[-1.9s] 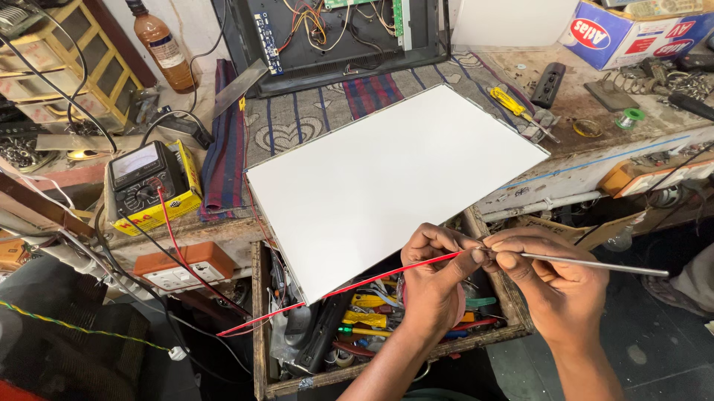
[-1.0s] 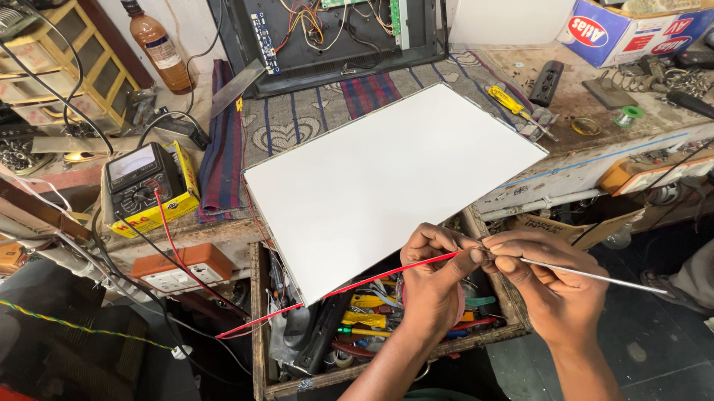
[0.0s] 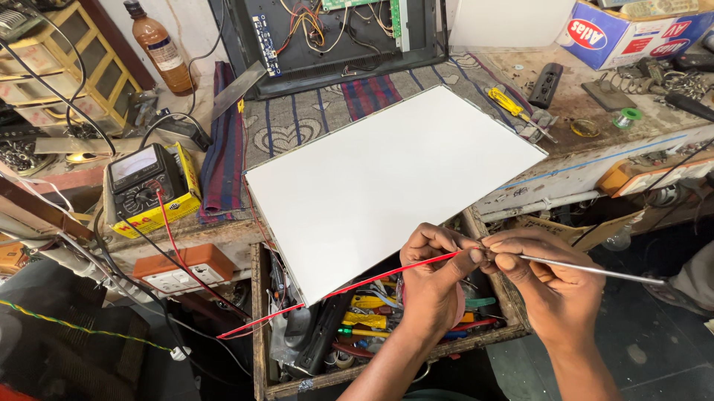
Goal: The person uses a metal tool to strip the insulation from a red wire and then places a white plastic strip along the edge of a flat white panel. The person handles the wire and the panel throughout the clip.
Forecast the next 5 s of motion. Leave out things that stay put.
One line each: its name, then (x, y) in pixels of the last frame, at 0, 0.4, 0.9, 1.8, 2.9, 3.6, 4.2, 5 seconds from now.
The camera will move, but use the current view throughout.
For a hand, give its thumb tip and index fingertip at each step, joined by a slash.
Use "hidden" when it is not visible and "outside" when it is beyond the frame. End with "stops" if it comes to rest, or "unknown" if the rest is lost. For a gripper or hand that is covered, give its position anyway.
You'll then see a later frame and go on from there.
metal tweezers: (580, 267) (578, 270) (579, 271) (579, 272) (570, 295) (575, 292) stops

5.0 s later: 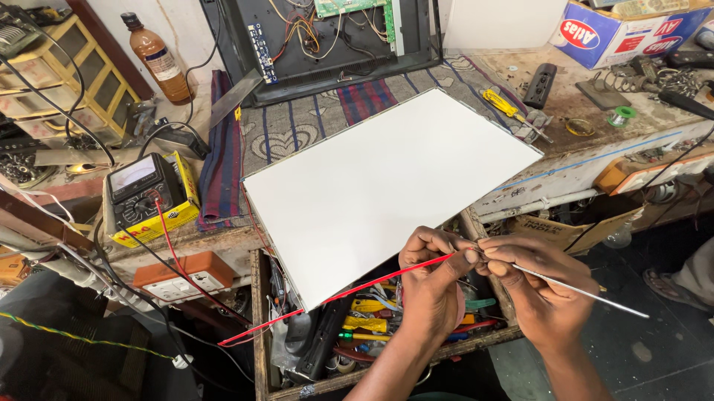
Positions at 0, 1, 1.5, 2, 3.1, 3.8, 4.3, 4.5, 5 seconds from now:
metal tweezers: (570, 286) (564, 290) (567, 284) (566, 283) (560, 278) (566, 273) (567, 275) (566, 275) (545, 299)

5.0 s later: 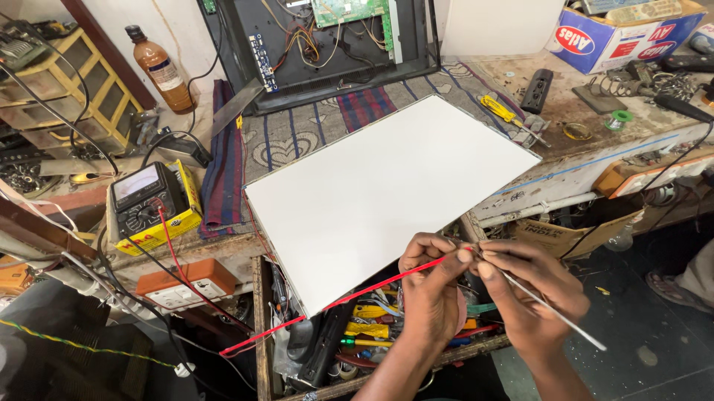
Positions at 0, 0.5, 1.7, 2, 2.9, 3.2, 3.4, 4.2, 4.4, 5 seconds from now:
metal tweezers: (543, 303) (546, 308) (550, 304) (553, 304) (556, 293) (554, 296) (553, 295) (551, 305) (550, 305) (557, 300)

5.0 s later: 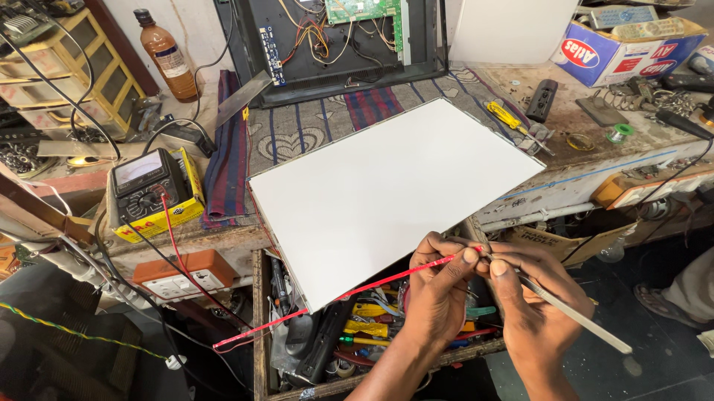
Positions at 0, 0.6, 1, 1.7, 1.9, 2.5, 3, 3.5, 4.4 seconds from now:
metal tweezers: (561, 305) (558, 308) (566, 296) (553, 317) (542, 323) (555, 315) (554, 314) (556, 313) (563, 307)

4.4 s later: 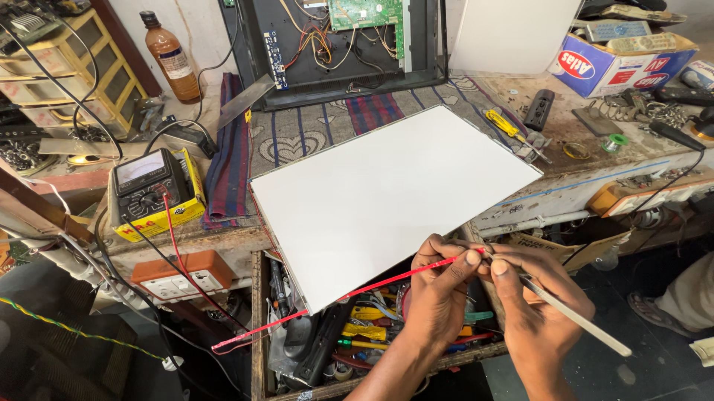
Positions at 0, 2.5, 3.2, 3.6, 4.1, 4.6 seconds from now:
long thin red strip: (350, 294) (406, 308) (395, 373) (413, 379) (408, 372) (402, 374)
metal tweezers: (561, 307) hidden hidden (436, 325) (418, 332) (426, 322)
left hand: (471, 254)/(456, 255) (344, 307)/(358, 298) (360, 328)/(366, 318) (386, 336)/(387, 331) (382, 333)/(384, 336) (376, 333)/(376, 324)

